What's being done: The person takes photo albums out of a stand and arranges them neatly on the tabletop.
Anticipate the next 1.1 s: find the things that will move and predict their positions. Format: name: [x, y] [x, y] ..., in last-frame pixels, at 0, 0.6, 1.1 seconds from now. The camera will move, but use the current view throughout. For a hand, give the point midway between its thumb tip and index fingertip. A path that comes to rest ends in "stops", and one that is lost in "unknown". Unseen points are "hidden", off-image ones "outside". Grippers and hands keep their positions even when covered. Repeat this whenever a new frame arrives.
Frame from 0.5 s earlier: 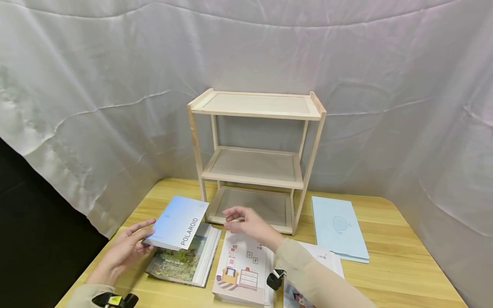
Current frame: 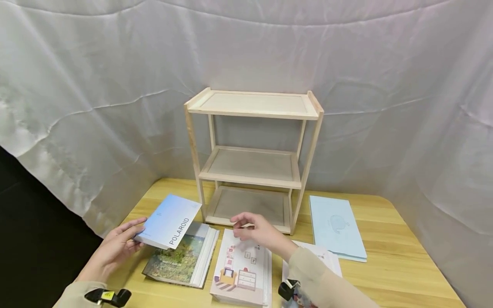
blue Polaroid photo album: [169, 222] [163, 217] [173, 201]
left hand: [148, 222] [143, 220] [159, 203]
right hand: [233, 227] [252, 231] [264, 232]

